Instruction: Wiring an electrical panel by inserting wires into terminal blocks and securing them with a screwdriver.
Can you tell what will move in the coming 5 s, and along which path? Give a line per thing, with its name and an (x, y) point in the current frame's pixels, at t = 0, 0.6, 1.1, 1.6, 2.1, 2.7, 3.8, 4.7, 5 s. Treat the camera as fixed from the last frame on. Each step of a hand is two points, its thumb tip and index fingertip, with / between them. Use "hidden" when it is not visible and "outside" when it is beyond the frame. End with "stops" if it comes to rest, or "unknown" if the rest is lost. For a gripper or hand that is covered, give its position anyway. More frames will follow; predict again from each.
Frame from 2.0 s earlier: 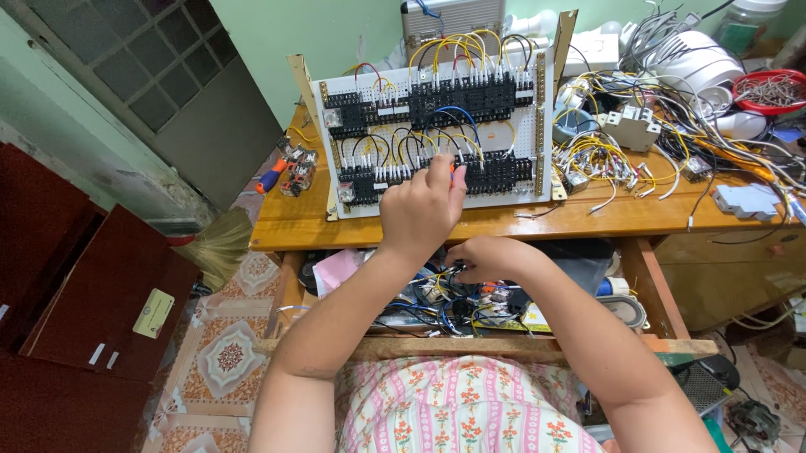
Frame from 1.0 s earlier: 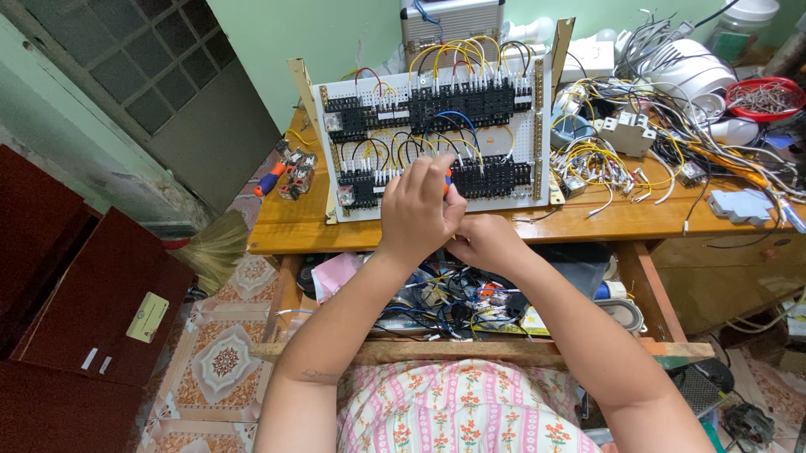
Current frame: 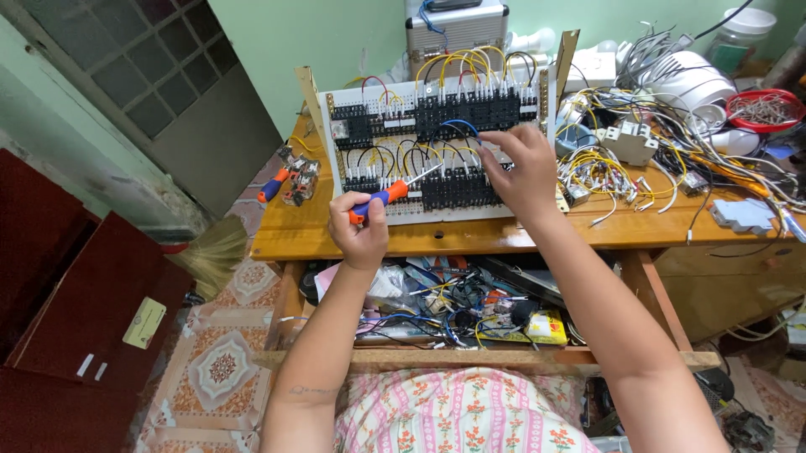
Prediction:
orange and blue screwdriver: (385, 198) (386, 199) (385, 198) (390, 195) (434, 190) (441, 201) (424, 198) (439, 186) (444, 182)
left hand: (375, 200)/(366, 200) (377, 199)/(364, 197) (377, 200)/(364, 196) (387, 200)/(378, 193) (443, 207)/(451, 196) (451, 204)/(452, 184) (432, 203)/(427, 193) (455, 198)/(461, 174) (462, 195)/(454, 183)
right hand: (483, 146)/(481, 138) (473, 145)/(473, 144) (479, 136)/(481, 140) (460, 225)/(457, 221) (439, 166)/(441, 147) (447, 164)/(449, 155) stops

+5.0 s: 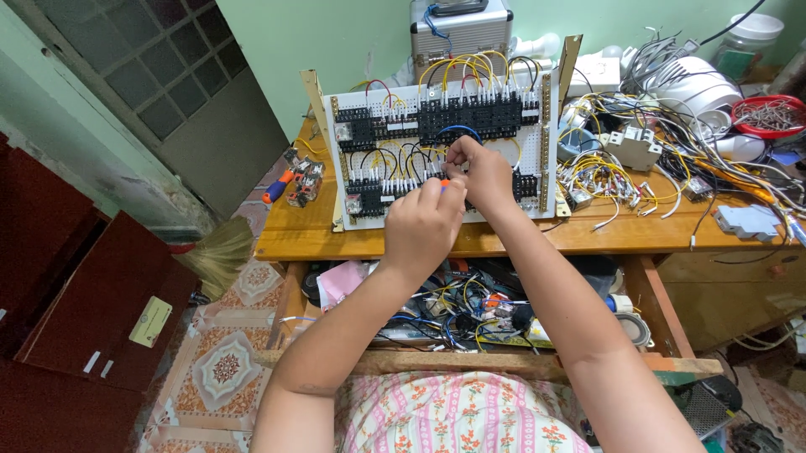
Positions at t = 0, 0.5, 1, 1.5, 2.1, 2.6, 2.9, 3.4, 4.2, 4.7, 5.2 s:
orange and blue screwdriver: (445, 184) (448, 194) (437, 197) (437, 200) (435, 191) (433, 192) (432, 192) (431, 187) (421, 191) (417, 189) (431, 187)
left hand: (462, 197)/(455, 185) (462, 195)/(447, 182) (448, 204)/(440, 177) (454, 209)/(443, 185) (443, 202)/(439, 190) (440, 200)/(435, 183) (433, 205)/(436, 181) (426, 199)/(432, 182) (432, 197)/(419, 169) (432, 193)/(421, 177) (443, 191)/(436, 174)
right hand: (449, 166)/(449, 160) (447, 164)/(452, 150) (455, 186)/(451, 153) (494, 294)/(475, 293) (462, 167)/(457, 162) (446, 164)/(452, 165) (446, 166)/(447, 161) (450, 168)/(445, 161) (448, 177)/(443, 164) (446, 177)/(443, 163) (452, 167)/(445, 161)

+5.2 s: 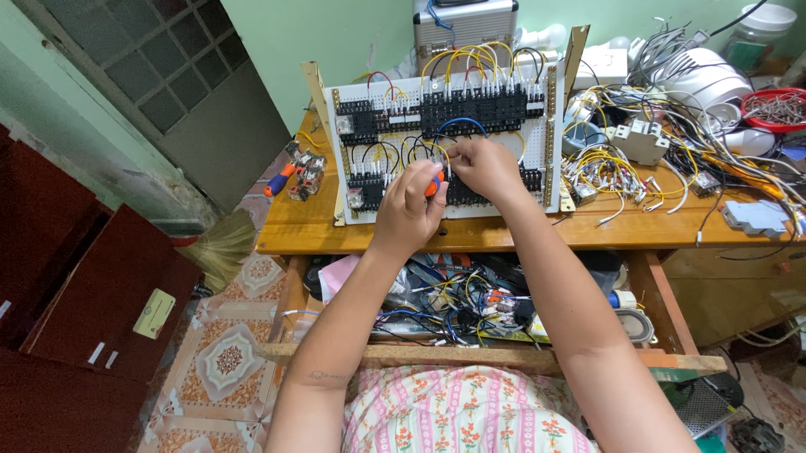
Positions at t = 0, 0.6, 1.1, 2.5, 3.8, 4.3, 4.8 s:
orange and blue screwdriver: (435, 181) hidden hidden (442, 177) (434, 203) (438, 206) (434, 195)
blue jumper wire: (466, 118) (466, 118) (466, 118) (468, 119) (459, 206) (425, 280) hidden
left hand: (446, 185)/(439, 168) (450, 198)/(468, 179) (461, 189)/(451, 171) (451, 179)/(441, 156) (451, 207)/(441, 186) (455, 213)/(449, 189) (445, 203)/(433, 184)
right hand: (455, 161)/(448, 155) (452, 161)/(453, 158) (452, 160)/(453, 158) (452, 162)/(453, 159) (466, 251)/(472, 252) (435, 316)/(444, 309) (465, 317)/(465, 310)

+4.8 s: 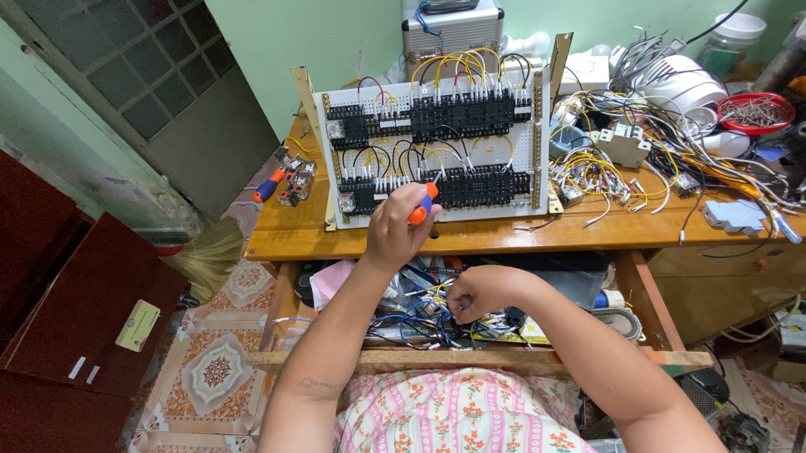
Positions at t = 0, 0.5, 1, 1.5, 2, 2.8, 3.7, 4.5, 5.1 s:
orange and blue screwdriver: (426, 201) (406, 189) (407, 189) (422, 189) (419, 186) (422, 187) (427, 205) (408, 193) (414, 201)
left hand: (437, 209)/(425, 191) (410, 196)/(396, 182) (411, 195)/(404, 183) (432, 203)/(445, 185) (421, 196)/(424, 175) (436, 209)/(430, 192) (450, 209)/(437, 177) (416, 196)/(408, 179) (423, 204)/(426, 195)
right hand: (458, 322)/(458, 315) (478, 317)/(481, 311) (473, 318)/(476, 309) (443, 189)/(436, 181) (445, 152)/(443, 141) (452, 147)/(456, 146) (446, 144)/(451, 144) (460, 150)/(465, 151) (461, 133)/(469, 133)

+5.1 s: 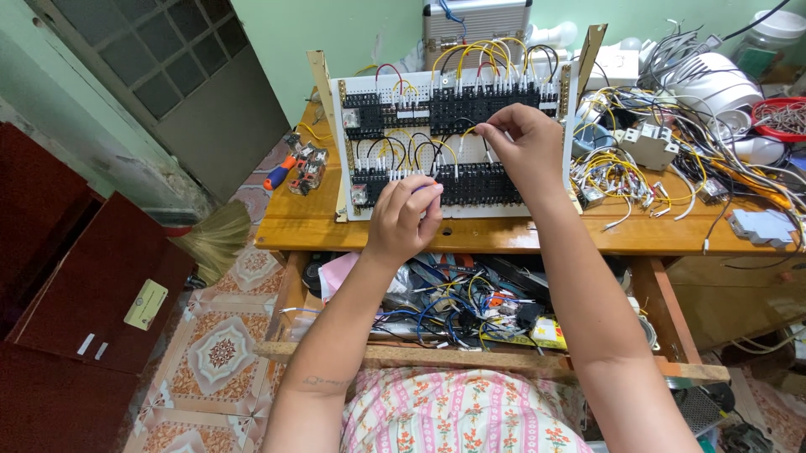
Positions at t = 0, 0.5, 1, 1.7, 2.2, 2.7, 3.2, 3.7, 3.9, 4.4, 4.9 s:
orange and blue screwdriver: (428, 195) (433, 183) (437, 196) (424, 190) (429, 187) (430, 200) (433, 191) (420, 197) (422, 208) (418, 213) (404, 205)
yellow jumper wire: (471, 130) (473, 126) (454, 105) (454, 111) (454, 110) (438, 122) (448, 118) (447, 121) (460, 105) (455, 108) (453, 114)
left hand: (438, 199)/(442, 190) (447, 196)/(433, 187) (443, 203)/(449, 169) (441, 198)/(425, 178) (448, 203)/(446, 191) (438, 199)/(443, 179) (459, 206)/(435, 203) (442, 222)/(426, 207) (437, 222)/(422, 210) (418, 210)/(408, 207) (396, 197)/(389, 200)
right hand: (480, 125)/(489, 126) (480, 121)/(489, 121) (461, 100)/(466, 97) (457, 109)/(465, 106) (454, 109)/(464, 110) (437, 122)/(442, 123) (445, 117)/(457, 115) (447, 120)/(453, 119) (456, 104)/(467, 106) stops

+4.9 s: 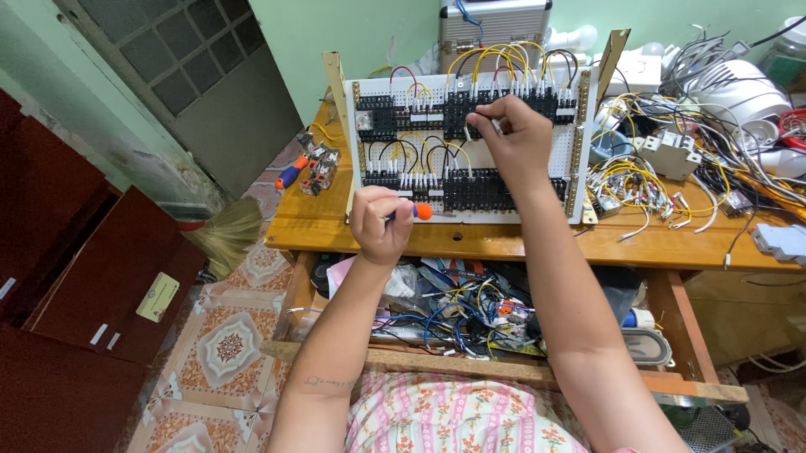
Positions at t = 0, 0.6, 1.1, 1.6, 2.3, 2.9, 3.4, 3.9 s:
orange and blue screwdriver: (417, 211) (412, 206) (390, 173) (391, 186) (376, 170) (411, 190) (451, 219) (435, 210)
yellow jumper wire: (470, 120) (467, 176) (446, 279) hidden hidden hidden hidden hidden
left hand: (409, 203)/(402, 206) (404, 190)/(391, 201) (352, 160)/(352, 167) (348, 150)/(364, 152) (355, 155)/(354, 144) (420, 185)/(398, 169) (466, 235)/(472, 225) (451, 220)/(469, 200)
right hand: (471, 112)/(479, 111) (469, 173)/(475, 171) (456, 291)/(441, 280) (461, 301)/(457, 298) (465, 243)/(460, 232) (449, 169)/(455, 168) stops

